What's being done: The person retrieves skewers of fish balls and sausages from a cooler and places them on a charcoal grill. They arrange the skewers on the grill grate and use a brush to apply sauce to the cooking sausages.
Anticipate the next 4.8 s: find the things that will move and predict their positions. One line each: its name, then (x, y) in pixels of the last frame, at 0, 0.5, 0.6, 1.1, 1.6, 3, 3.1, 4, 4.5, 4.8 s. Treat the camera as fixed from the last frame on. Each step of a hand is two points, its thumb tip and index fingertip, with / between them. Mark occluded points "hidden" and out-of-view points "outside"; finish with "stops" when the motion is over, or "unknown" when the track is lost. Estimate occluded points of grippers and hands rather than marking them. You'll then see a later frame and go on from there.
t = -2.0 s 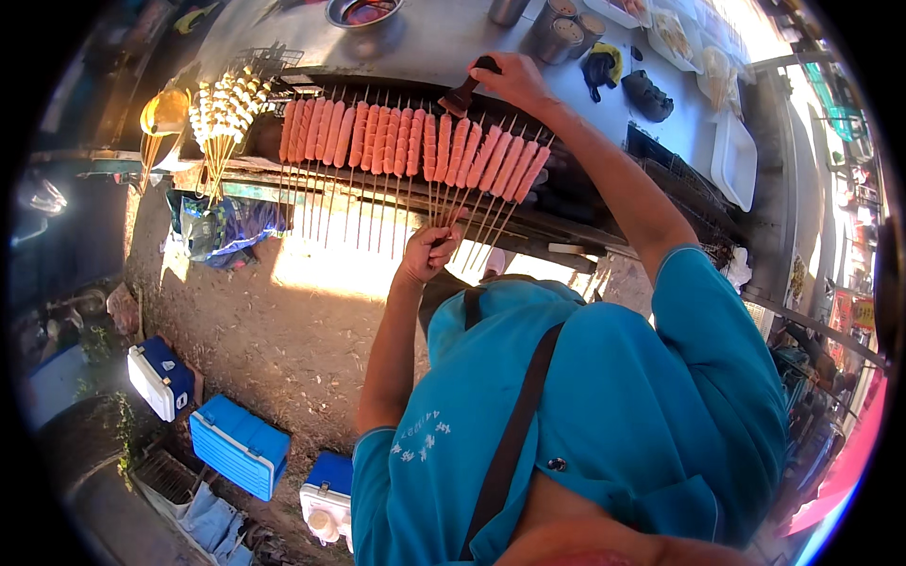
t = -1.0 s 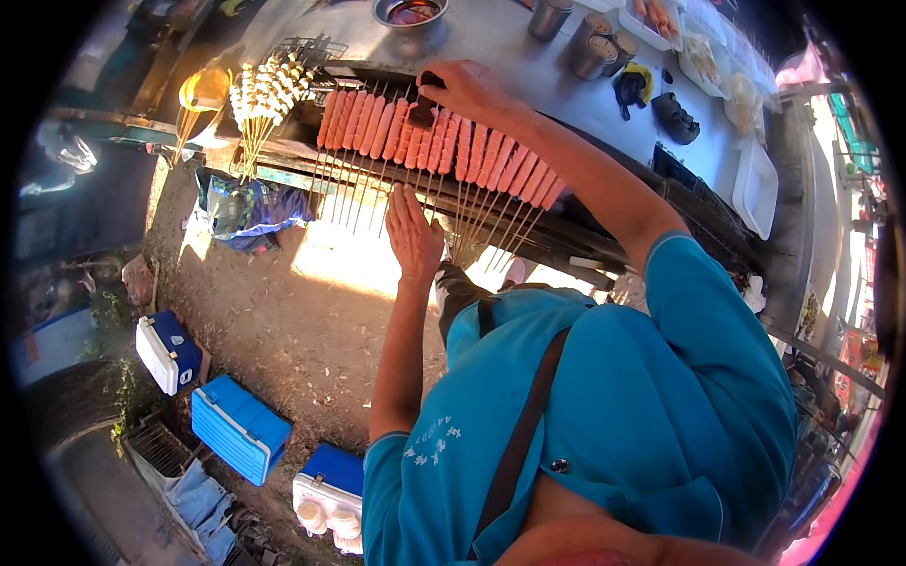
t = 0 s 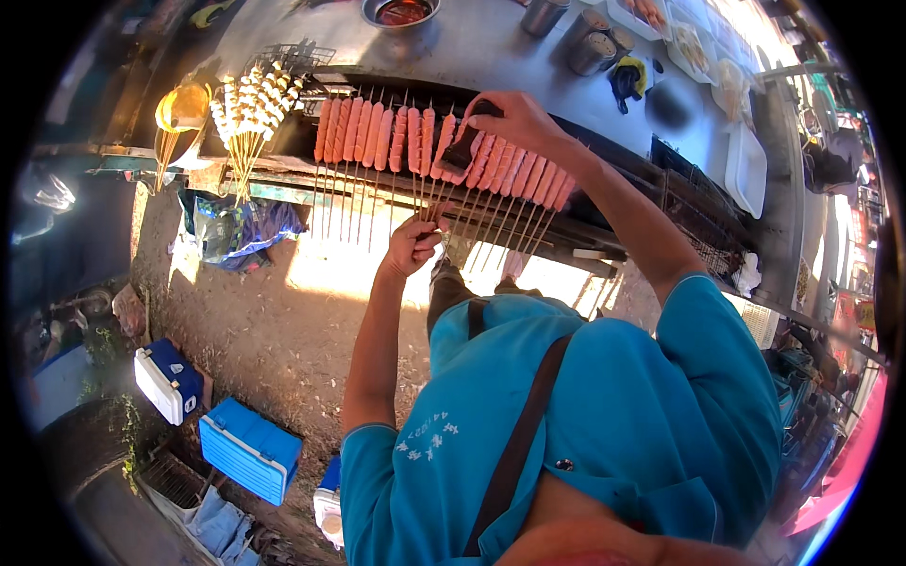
dark basting brush: (467, 139) (452, 91) (450, 102) (494, 107) (464, 124) (403, 9) (395, 10) (395, 76) (441, 91) (437, 118)
bunch of scored sausage skewers: (433, 144) (449, 147) stops
bunch of smooth sausage skewers: (375, 136) (375, 136) (375, 136) (375, 136) (375, 136) (375, 136) (375, 136) (383, 138) (390, 136) (394, 140)
left hand: (431, 227)/(447, 207) (438, 228)/(456, 211) (438, 225)/(454, 210) (437, 225)/(438, 229) (430, 220)/(434, 219) (393, 226)/(365, 193) (389, 224)/(362, 192) (375, 215)/(351, 187) (383, 212)/(398, 195) (391, 213)/(413, 201)
right hand: (481, 113)/(480, 105) (445, 82)/(448, 76) (449, 85)/(451, 79) (500, 89)/(501, 82) (475, 114)/(473, 106) (413, 22)/(412, 14) (410, 27)/(407, 18) (391, 55)/(398, 50) (444, 66)/(444, 63) (432, 92)/(436, 90)

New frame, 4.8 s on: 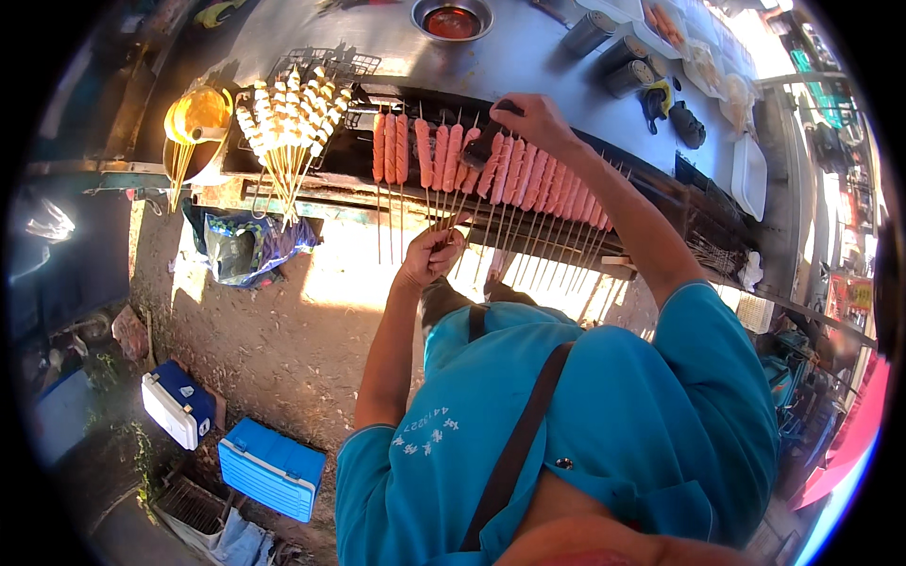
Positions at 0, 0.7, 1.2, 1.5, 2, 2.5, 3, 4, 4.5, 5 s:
dark basting brush: (488, 136) (446, 93) (460, 84) (463, 12) (482, 24) stops
bunch of three reddish sausage skewers: (389, 149) (389, 149) (389, 149) (389, 149) (387, 147) (402, 146) (401, 146) (409, 147) stops
bunch of four pink sausage skewers: (592, 202) (592, 202) (592, 202) (592, 202) (592, 202) (592, 202) (592, 202) (612, 199) (590, 188) (589, 187)
left hand: (443, 231)/(463, 218) (436, 225)/(439, 212) (432, 228)/(437, 211) (432, 231)/(428, 213) (393, 225)/(374, 198) (395, 220)/(409, 202) (381, 204)/(395, 198) (321, 236)/(322, 222) (547, 269)/(545, 255) (553, 262)/(552, 262)
right hand: (496, 114)/(496, 110) (451, 79)/(454, 72) (455, 86)/(457, 80) outside (588, 138)/(584, 129) (615, 277)/(612, 274) (555, 257)/(596, 246) (581, 260)/(582, 240) (563, 247)/(559, 232) (558, 245)/(554, 233)

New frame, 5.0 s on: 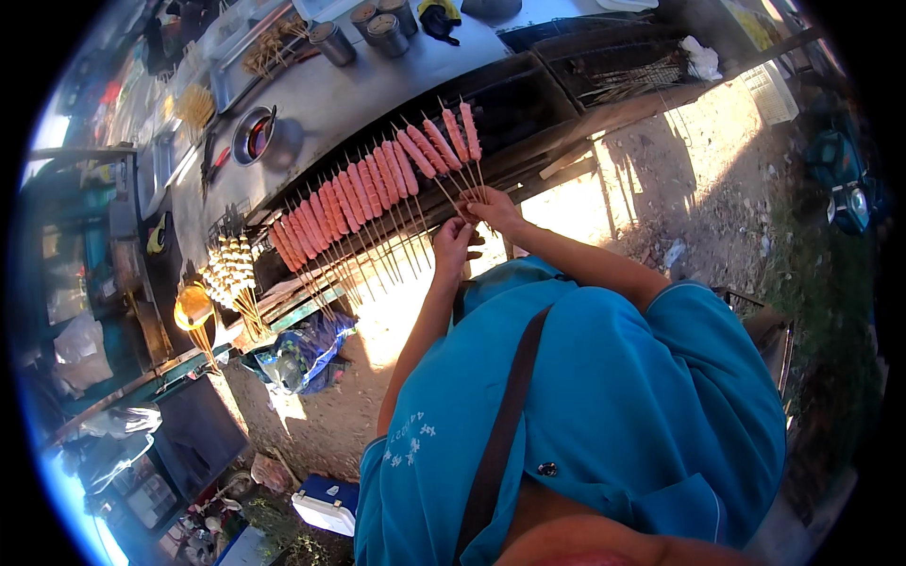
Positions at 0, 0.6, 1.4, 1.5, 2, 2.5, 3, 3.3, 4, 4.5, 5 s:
left hand: (469, 224)/(472, 224) (469, 227)/(470, 227) (474, 224)/(473, 224) (473, 224)/(473, 223) (474, 225)/(474, 223) (478, 226)/(478, 224) (480, 228)/(480, 223) (480, 226)/(480, 223) (464, 256)/(449, 238) (439, 251)/(416, 230) (427, 243)/(406, 223)
right hand: (468, 205)/(461, 197) (464, 203)/(455, 199) (474, 201)/(473, 206) (476, 201)/(476, 204) (470, 205)/(474, 203) (482, 196)/(481, 200) (489, 195)/(487, 196) (482, 199)/(483, 200) (495, 202)/(497, 203) (474, 221)/(473, 225) (469, 222)/(463, 224)

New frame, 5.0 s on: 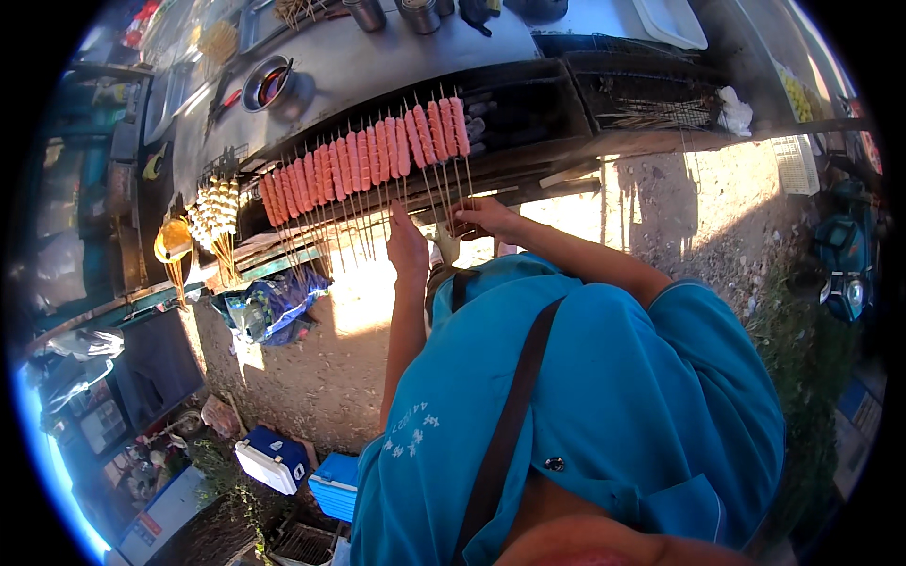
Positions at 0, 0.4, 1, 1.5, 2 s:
left hand: (410, 225)/(394, 201) (415, 220)/(421, 199) (420, 234)/(407, 216) (404, 231)/(369, 211) (404, 234)/(368, 215)
right hand: (457, 214)/(451, 214) (458, 215)/(451, 216) (461, 201)/(457, 212) (504, 203)/(497, 212) (523, 134)/(518, 139)

